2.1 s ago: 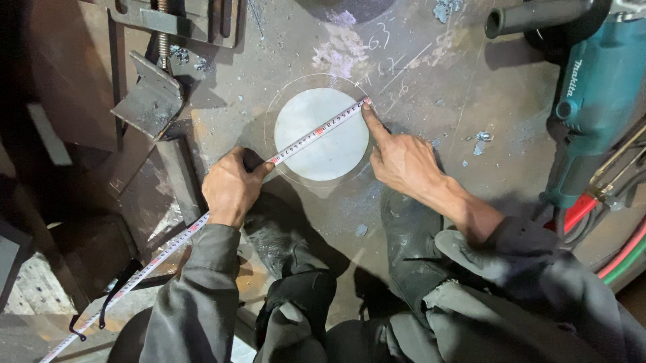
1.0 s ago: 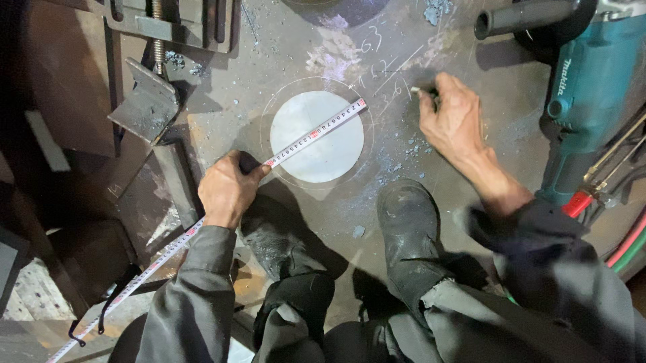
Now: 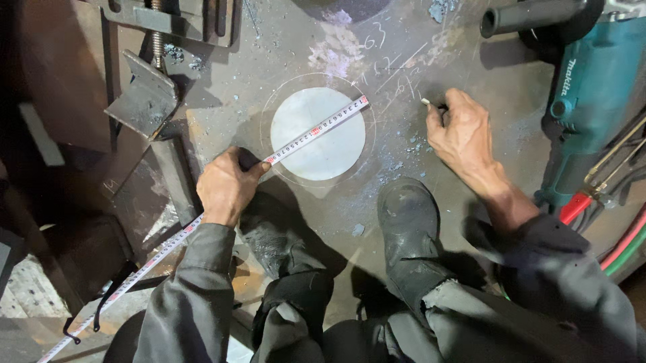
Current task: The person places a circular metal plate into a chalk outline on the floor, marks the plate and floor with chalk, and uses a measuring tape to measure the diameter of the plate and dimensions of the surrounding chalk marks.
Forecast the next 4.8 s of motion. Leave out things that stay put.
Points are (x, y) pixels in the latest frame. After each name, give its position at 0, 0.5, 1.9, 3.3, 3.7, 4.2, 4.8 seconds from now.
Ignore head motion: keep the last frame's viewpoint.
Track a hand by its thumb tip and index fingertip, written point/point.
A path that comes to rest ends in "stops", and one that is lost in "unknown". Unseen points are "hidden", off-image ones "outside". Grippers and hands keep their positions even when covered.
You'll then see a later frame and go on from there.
small white chalk piece: (426, 103) (409, 105) (438, 93) hidden hidden hidden hidden
right hand: (432, 107)/(446, 112) (415, 110)/(427, 111) (443, 100)/(452, 100) (373, 167)/(365, 109) stops

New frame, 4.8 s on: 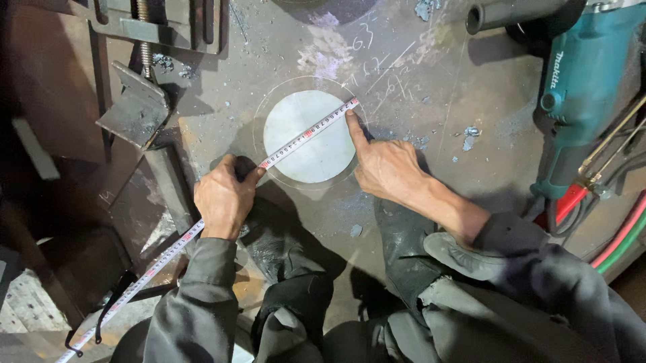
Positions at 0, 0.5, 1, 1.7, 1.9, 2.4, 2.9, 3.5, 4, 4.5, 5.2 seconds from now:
small white chalk piece: hidden hidden hidden hidden (381, 163) (409, 139) (413, 118) (418, 93) (407, 124) (393, 139) (356, 189)
left hand: (263, 172)/(240, 173) (263, 171)/(240, 174) (264, 173)/(240, 173) (265, 171)/(240, 169) (265, 171)/(238, 168) (265, 172)/(238, 171) (266, 172)/(240, 170) (262, 176)/(236, 175) (264, 177)/(240, 175) (265, 179)/(245, 177) (265, 180)/(252, 178)
right hand: (369, 166)/(358, 111) (368, 168)/(359, 111) (369, 170)/(359, 111) (378, 181)/(367, 128) (386, 173)/(380, 128) (412, 146)/(418, 100) (447, 121)/(440, 91) (428, 98)/(430, 96) (413, 128)/(413, 120) (401, 143)/(396, 135) (357, 192)/(353, 182)

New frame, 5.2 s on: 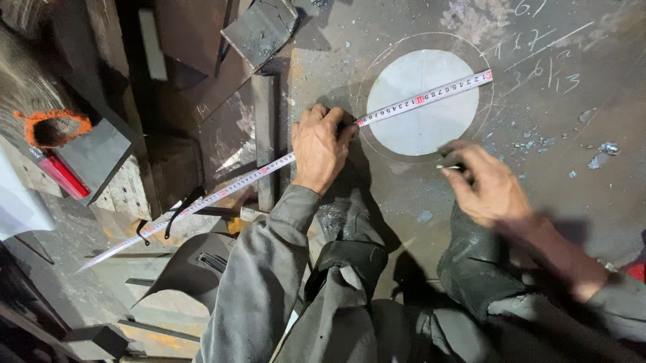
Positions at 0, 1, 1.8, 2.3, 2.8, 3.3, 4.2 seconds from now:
right hand: (445, 171)/(443, 160) (438, 172)/(439, 164) (465, 152)/(459, 147) (436, 144)/(483, 92) (433, 146)/(483, 87) (434, 147)/(482, 91) (437, 151)/(487, 93)

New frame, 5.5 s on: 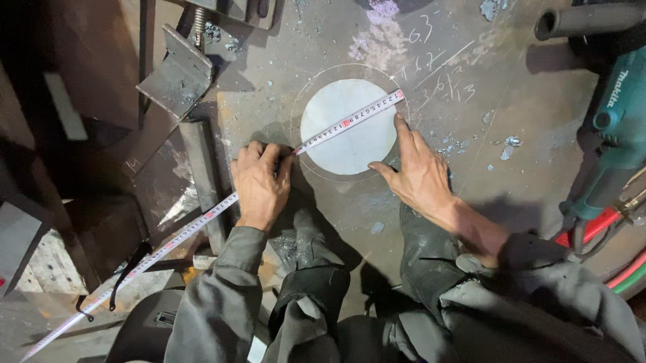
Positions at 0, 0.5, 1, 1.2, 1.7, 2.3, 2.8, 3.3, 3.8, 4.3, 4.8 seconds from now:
left hand: (292, 159)/(284, 154) (292, 159)/(285, 154) (293, 159)/(285, 153) (293, 159)/(286, 153) (292, 160)/(286, 154) (293, 160)/(286, 154) (294, 160)/(286, 154) (293, 160)/(285, 155) (292, 161)/(285, 156) (300, 160)/(295, 135) (300, 159)/(297, 134)

